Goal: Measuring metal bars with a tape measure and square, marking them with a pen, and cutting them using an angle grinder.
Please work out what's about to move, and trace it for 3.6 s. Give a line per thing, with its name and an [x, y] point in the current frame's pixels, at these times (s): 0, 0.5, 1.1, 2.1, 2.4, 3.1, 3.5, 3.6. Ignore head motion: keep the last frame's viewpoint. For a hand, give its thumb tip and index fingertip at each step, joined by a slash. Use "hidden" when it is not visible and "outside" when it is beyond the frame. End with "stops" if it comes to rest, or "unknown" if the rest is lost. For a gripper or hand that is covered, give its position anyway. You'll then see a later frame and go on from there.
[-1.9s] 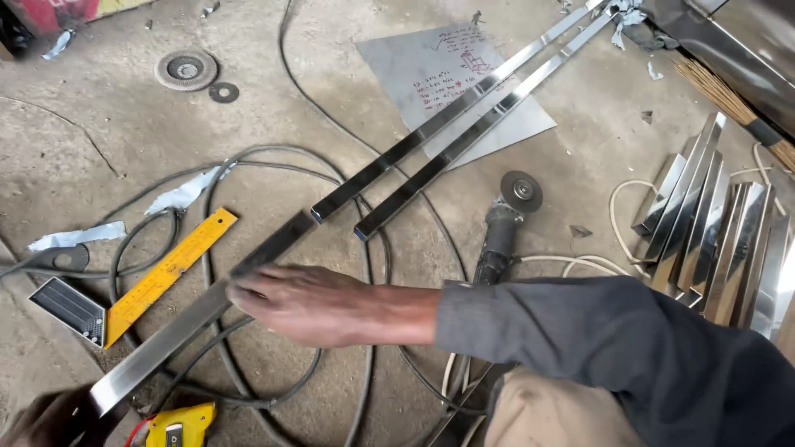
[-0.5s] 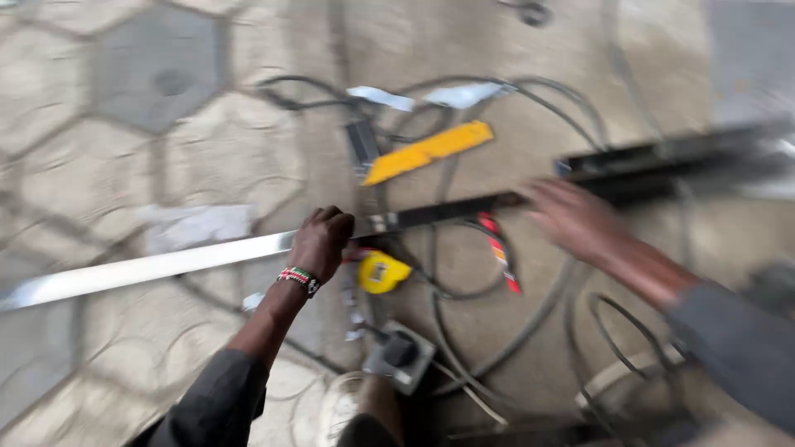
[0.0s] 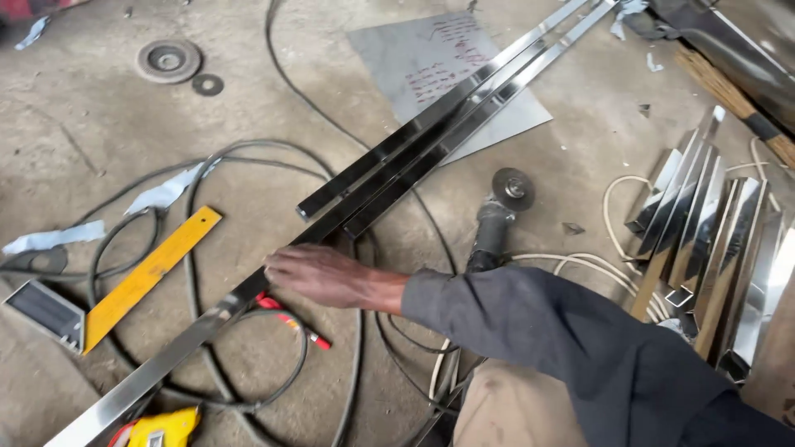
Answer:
long stainless steel square tube: [255, 287] [271, 268] [259, 274] stops
yellow tape measure: [161, 431] [161, 431] [169, 439] [258, 412] outside outside outside outside
right hand: [286, 280]/[273, 271] [266, 301]/[256, 309] [306, 300]/[301, 314] [245, 368]/[249, 347] [381, 154]/[379, 147] [416, 161]/[416, 166] [292, 271]/[293, 279] [294, 271]/[294, 281]

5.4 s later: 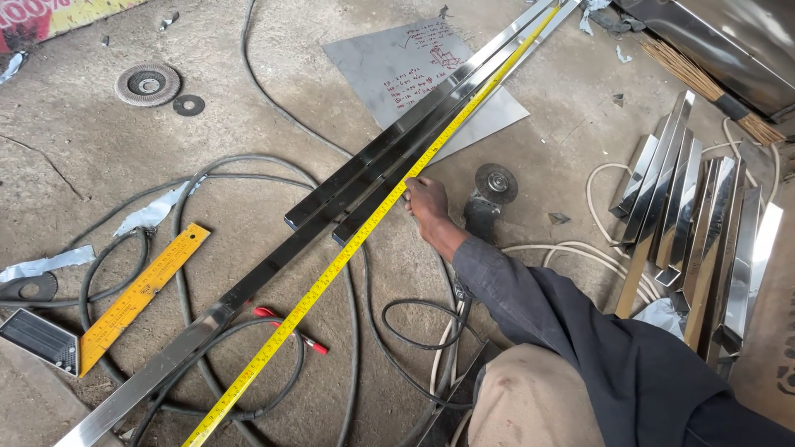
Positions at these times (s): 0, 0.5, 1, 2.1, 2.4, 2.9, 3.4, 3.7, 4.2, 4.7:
yellow tape measure: [196, 438] outside outside outside outside outside outside outside outside outside
red marker pen: [293, 332] [293, 332] [293, 332] [288, 327] [292, 322] [308, 289] [303, 296] [303, 294] [302, 276] [133, 313]
red marker cap: [265, 313] [265, 313] [265, 313] [256, 311] [268, 325] [287, 272] [299, 287] [301, 284] [334, 313] [334, 313]
right hand: [410, 179]/[402, 187] [401, 189]/[395, 195] [380, 200]/[378, 204] [305, 350]/[296, 329] [314, 325]/[297, 314] [299, 286]/[296, 292] [295, 294]/[298, 305] [297, 291]/[291, 296] [280, 277]/[281, 278] [114, 329]/[122, 338]

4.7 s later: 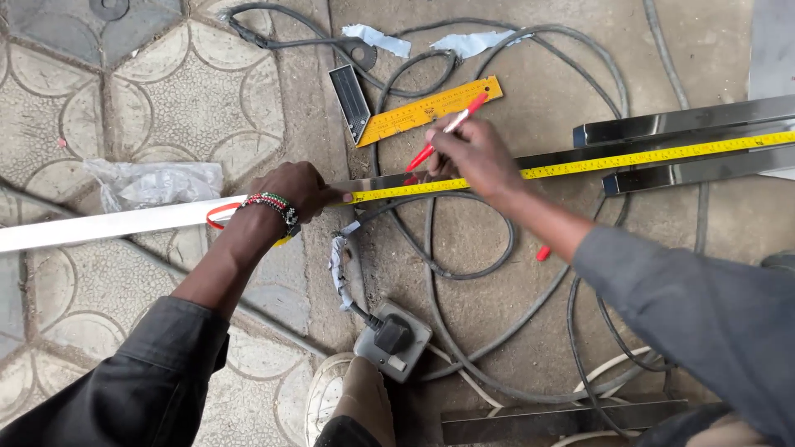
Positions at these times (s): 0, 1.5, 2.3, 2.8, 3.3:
yellow tape measure: [283, 230] [277, 229] [277, 247] [367, 272] [409, 292]
red marker pen: [447, 132] [448, 153] [506, 176] [507, 210] [531, 219]
left hand: [343, 196]/[324, 211] [343, 198]/[318, 215] [355, 217]/[332, 232] [431, 235]/[415, 258] [479, 254]/[458, 269]
right hand: [431, 135]/[424, 146] [427, 166]/[426, 171] [500, 177]/[492, 175] [536, 215]/[524, 221] [574, 224]/[559, 232]

